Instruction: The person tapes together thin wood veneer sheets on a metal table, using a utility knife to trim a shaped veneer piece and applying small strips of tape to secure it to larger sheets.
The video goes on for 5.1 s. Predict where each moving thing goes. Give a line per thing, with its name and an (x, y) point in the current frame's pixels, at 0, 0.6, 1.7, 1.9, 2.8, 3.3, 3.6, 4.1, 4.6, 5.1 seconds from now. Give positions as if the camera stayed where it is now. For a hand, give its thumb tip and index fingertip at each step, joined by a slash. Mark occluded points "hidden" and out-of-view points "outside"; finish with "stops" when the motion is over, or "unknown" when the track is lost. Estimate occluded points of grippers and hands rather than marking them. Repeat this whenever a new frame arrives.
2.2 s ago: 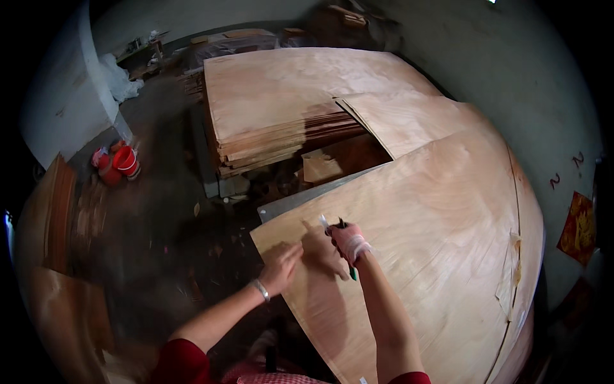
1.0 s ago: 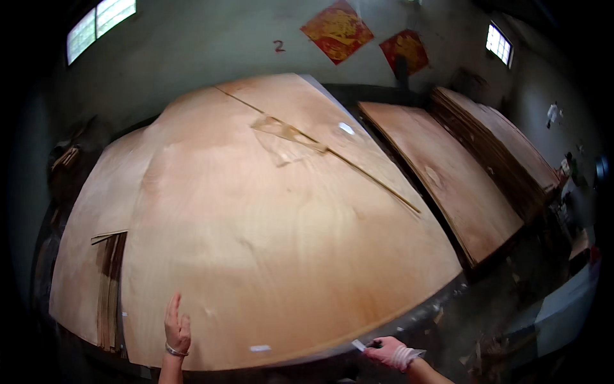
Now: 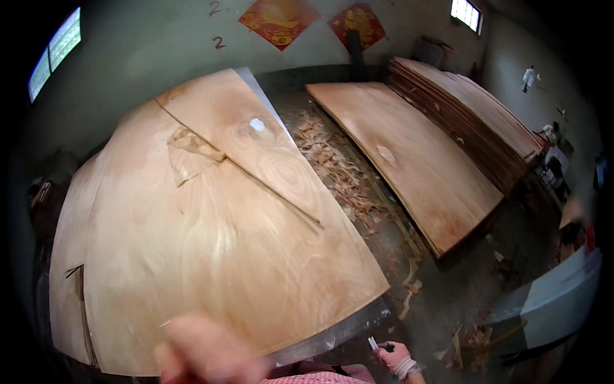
green utility knife: (387, 348) hidden (453, 215) (460, 186) hidden hidden (294, 117) (216, 148) (231, 82) (252, 106)
long thin wooden stick: (232, 161) (221, 164) (144, 210) stops
veneer piece with leaf-shaped cutouts: (194, 156) (194, 156) (194, 156) (194, 156) (194, 156) (203, 139) (237, 154) (246, 154) (251, 96) (255, 128)
left hand: (207, 356)/(238, 345) (308, 216)/(292, 208) (303, 295)/(277, 294) (295, 307)/(273, 303) (229, 200)/(220, 201) (206, 173)/(202, 178) (281, 199)/(280, 203) (309, 196)/(308, 200) (274, 157)/(273, 162) (272, 168)/(275, 168)
right hand: (379, 351)/(378, 353) (435, 302)/(434, 305) (471, 237)/(471, 236) (482, 207)/(485, 207) (389, 163)/(392, 167) (348, 128)/(350, 131) (292, 120)/(292, 123) (223, 149)/(214, 152) (230, 89)/(233, 89) (253, 111)/(255, 111)

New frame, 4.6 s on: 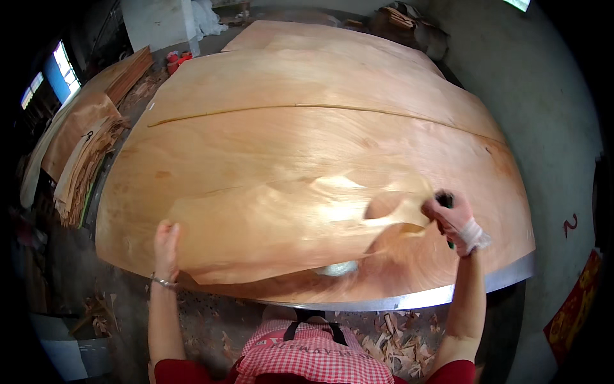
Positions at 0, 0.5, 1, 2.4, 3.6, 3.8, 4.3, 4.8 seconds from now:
green utility knife: (446, 206) (432, 268) (447, 262) (416, 239) (354, 252) (355, 251) (360, 253) (301, 256)
veneer piece with leaf-shaped cutouts: (302, 228) (342, 254) (360, 250) (324, 235) (326, 235) (327, 230) (322, 234) (324, 237)
left hand: (178, 227)/(180, 225) (259, 255)/(257, 259) (280, 246)/(277, 249) (237, 228)/(234, 230) (283, 260)/(285, 255) (295, 260)/(292, 256) (293, 260)/(293, 255) (288, 259)/(284, 244)
right hand: (423, 201)/(425, 210) (421, 268)/(422, 273) (437, 259)/(437, 264) (408, 245)/(408, 244) (346, 260)/(354, 253) (346, 260)/(355, 252) (350, 262)/(359, 256) (298, 262)/(307, 262)

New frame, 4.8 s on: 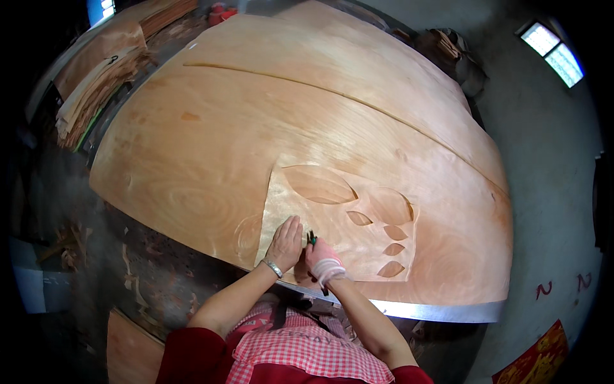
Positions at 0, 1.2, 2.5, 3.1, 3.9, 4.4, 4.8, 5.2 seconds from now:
green utility knife: (312, 240) (399, 247) (335, 221) (358, 226) (380, 275) (353, 203) (377, 256) (371, 335)
veneer piece with leaf-shaped cutouts: (338, 226) (338, 226) (338, 226) (338, 226) (338, 226) (336, 221) (337, 235) (349, 276)
left hand: (299, 240)/(300, 224) (327, 263)/(326, 241) (330, 247)/(321, 223) (353, 258)/(351, 234) (354, 259)/(354, 235) (356, 259)/(352, 236) (355, 261)/(352, 240) (349, 249)/(350, 230)
right hand: (308, 245)/(315, 247) (386, 258)/(383, 254) (350, 226)/(351, 225) (370, 238)/(369, 235) (379, 274)/(382, 275) (353, 216)/(358, 205) (372, 259)/(379, 251) (357, 353)/(355, 337)

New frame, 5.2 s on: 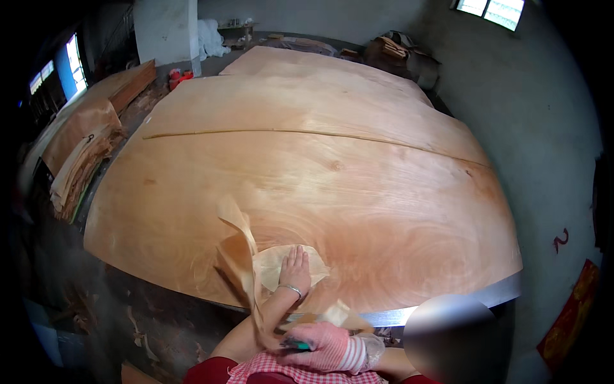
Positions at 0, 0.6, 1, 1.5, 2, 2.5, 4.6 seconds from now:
green utility knife: (299, 345) (327, 319) (358, 272) (351, 264) (344, 253) (339, 267) (374, 325)
veneer piece with leaf-shaped cutouts: (251, 283) (235, 306) (245, 297) stops
left hand: (306, 270)/(304, 252) (304, 273)/(303, 252) (303, 275)/(302, 254) (305, 276)/(304, 254) (311, 275)/(304, 254) (310, 275)/(303, 254) (315, 278)/(316, 274)
right hand: (283, 363)/(284, 347) (325, 330)/(322, 325) (348, 278)/(347, 274) (344, 271)/(343, 269) (343, 267)/(342, 266) (339, 270)/(343, 266) (354, 321)/(351, 323)

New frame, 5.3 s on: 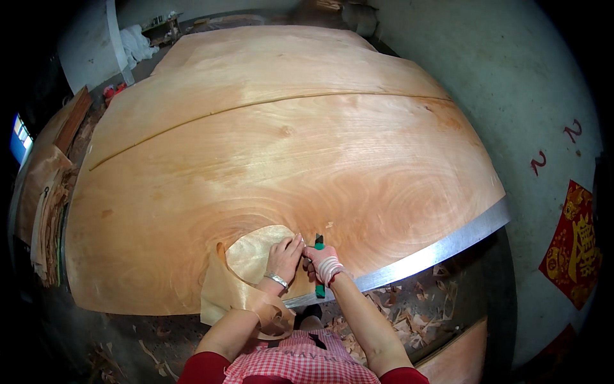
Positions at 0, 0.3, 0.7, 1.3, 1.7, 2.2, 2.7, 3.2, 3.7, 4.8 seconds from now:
green utility knife: (319, 261) (324, 270) (332, 247) (312, 223) (221, 277) (352, 263) (527, 137) hidden (481, 241) (264, 297)
veneer piece with leaf-shaped cutouts: (230, 298) (230, 298) (230, 298) (230, 298) (230, 295) (281, 268) (418, 120) (407, 155) stops
long white tape strip: hidden hidden hidden hidden hidden hidden hidden hidden (462, 240) (233, 275)
short white tape strip: (313, 255) (303, 247) stops
left hand: (297, 254)/(301, 242) (297, 259)/(304, 248) (296, 262)/(306, 251) (302, 261)/(308, 252) (289, 267)/(283, 251) (338, 326)/(344, 306) (311, 319)/(315, 309) (303, 302)/(307, 294) (320, 320)/(326, 299) (222, 250)/(218, 240)
right hand: (302, 250)/(307, 258) (308, 262)/(315, 266) (322, 250)/(332, 250) (287, 225)/(301, 231) (223, 292)/(238, 287) (334, 259)/(347, 265) (523, 114)/(517, 121) unknown

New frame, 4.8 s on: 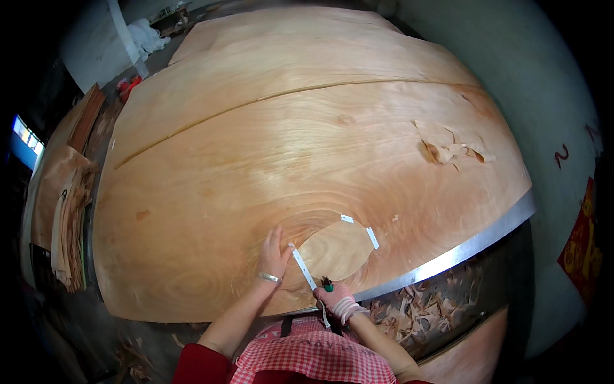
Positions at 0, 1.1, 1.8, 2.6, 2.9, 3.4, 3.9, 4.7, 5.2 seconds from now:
green utility knife: (328, 287) (357, 294) (380, 273) (339, 252) (351, 238) (358, 298) (408, 243) stops
long white tape strip: (305, 271) (298, 259) stops
left hand: (289, 245)/(285, 236) (338, 304)/(345, 276) (363, 285)/(367, 259) (316, 253)/(314, 230) (312, 252)/(312, 231) (320, 294)/(325, 273) (317, 302)/(326, 282) (338, 294)/(346, 283) (336, 295)/(344, 282)
right hand: (315, 289)/(323, 294) (349, 297)/(357, 297) (372, 276)/(379, 278) (325, 247)/(329, 252) (345, 247)/(352, 249) (344, 283)/(345, 290) (398, 236)/(405, 224) unknown

